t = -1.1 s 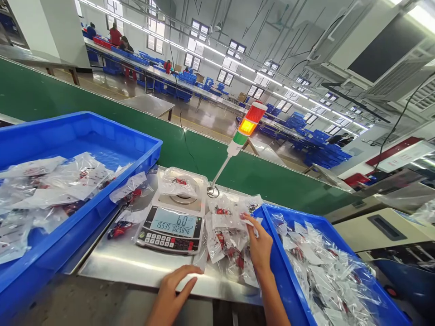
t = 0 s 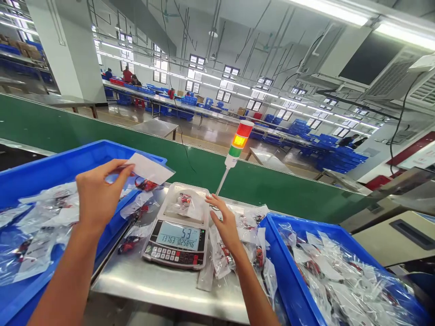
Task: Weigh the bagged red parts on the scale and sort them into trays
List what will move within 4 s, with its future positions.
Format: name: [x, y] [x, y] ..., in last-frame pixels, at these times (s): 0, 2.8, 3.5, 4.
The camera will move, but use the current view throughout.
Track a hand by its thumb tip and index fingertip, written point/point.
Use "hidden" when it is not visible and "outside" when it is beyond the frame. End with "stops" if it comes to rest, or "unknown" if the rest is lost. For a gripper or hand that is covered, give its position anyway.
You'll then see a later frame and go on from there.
clear bag of red parts: hidden hidden [133, 226] [188, 292]
clear bag of red parts: hidden outside [198, 195] [189, 202]
right hand: [209, 208]/[204, 199] outside [208, 201]/[203, 194] [189, 287]/[186, 285]

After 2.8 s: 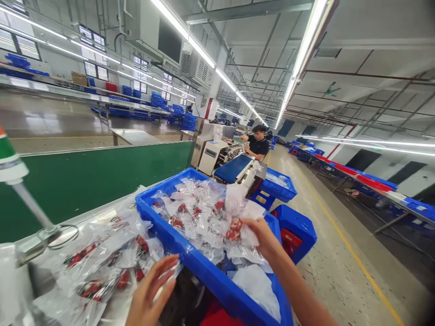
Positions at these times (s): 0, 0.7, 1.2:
clear bag of red parts: [239, 219] outside outside
right hand: [237, 221]/[231, 219] outside outside

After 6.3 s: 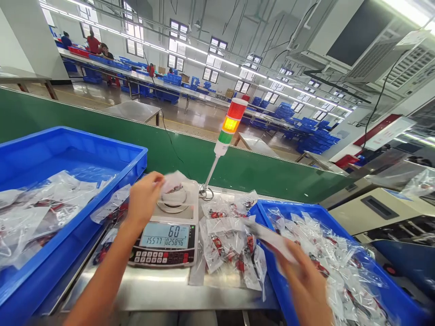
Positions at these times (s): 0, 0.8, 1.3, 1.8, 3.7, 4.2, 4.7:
clear bag of red parts: [271, 241] [172, 195] [177, 196] [147, 169] hidden hidden hidden
clear bag of red parts: hidden hidden hidden [231, 194] [177, 200] [95, 173] hidden
left hand: [163, 180]/[164, 183] [119, 212]/[125, 207] [167, 202]/[172, 199] [128, 160]/[127, 160] [172, 195]/[176, 196] [68, 174]/[75, 169] [228, 299]/[236, 291]

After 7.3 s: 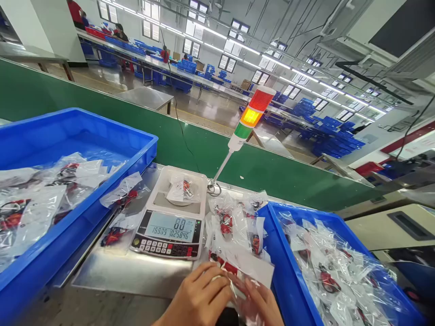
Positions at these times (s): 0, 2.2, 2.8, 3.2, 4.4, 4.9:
clear bag of red parts: [241, 270] [182, 191] [182, 191] [177, 168] hidden hidden
clear bag of red parts: hidden hidden hidden [324, 249] [175, 190] [175, 190]
left hand: [229, 295]/[234, 296] [143, 206]/[147, 200] [162, 207]/[164, 200] [169, 166]/[172, 166] [129, 223]/[135, 216] [155, 213]/[162, 200]

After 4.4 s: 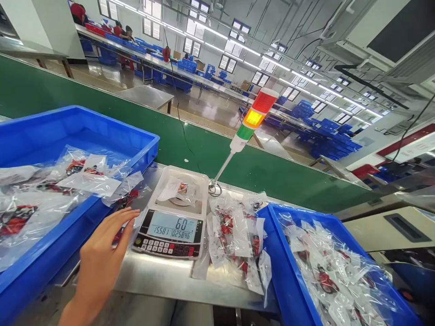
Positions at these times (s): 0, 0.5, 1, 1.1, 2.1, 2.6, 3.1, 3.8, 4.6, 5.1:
clear bag of red parts: [178, 190] [178, 190] [171, 167] [161, 160] hidden hidden hidden hidden hidden hidden
clear bag of red parts: hidden hidden [308, 256] [273, 223] [185, 190] [186, 187] [92, 149] hidden hidden hidden
clear bag of red parts: hidden hidden hidden hidden [246, 267] [248, 266] [231, 234] [181, 191] stops
left hand: [133, 222]/[138, 215] [159, 212]/[166, 200] [163, 164]/[165, 166] [148, 158]/[151, 160] [176, 237]/[185, 233] [190, 200]/[198, 190] [92, 146]/[89, 132] [139, 200]/[142, 194] [160, 203]/[164, 198] [184, 199]/[187, 184]

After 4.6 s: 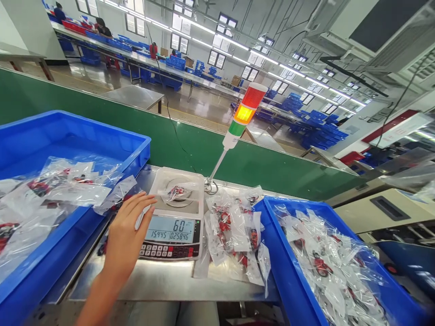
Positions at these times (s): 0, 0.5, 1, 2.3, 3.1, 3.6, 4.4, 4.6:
clear bag of red parts: [177, 192] [178, 191] [167, 168] hidden hidden hidden hidden hidden
clear bag of red parts: hidden hidden hidden [183, 195] [182, 172] hidden hidden hidden
clear bag of red parts: hidden hidden hidden [231, 278] [244, 256] [235, 235] hidden hidden
left hand: [154, 207]/[158, 202] [179, 201]/[181, 185] [158, 172]/[160, 167] [183, 201]/[185, 202] [174, 171]/[177, 171] [124, 194]/[127, 184] [215, 265]/[229, 253] unknown

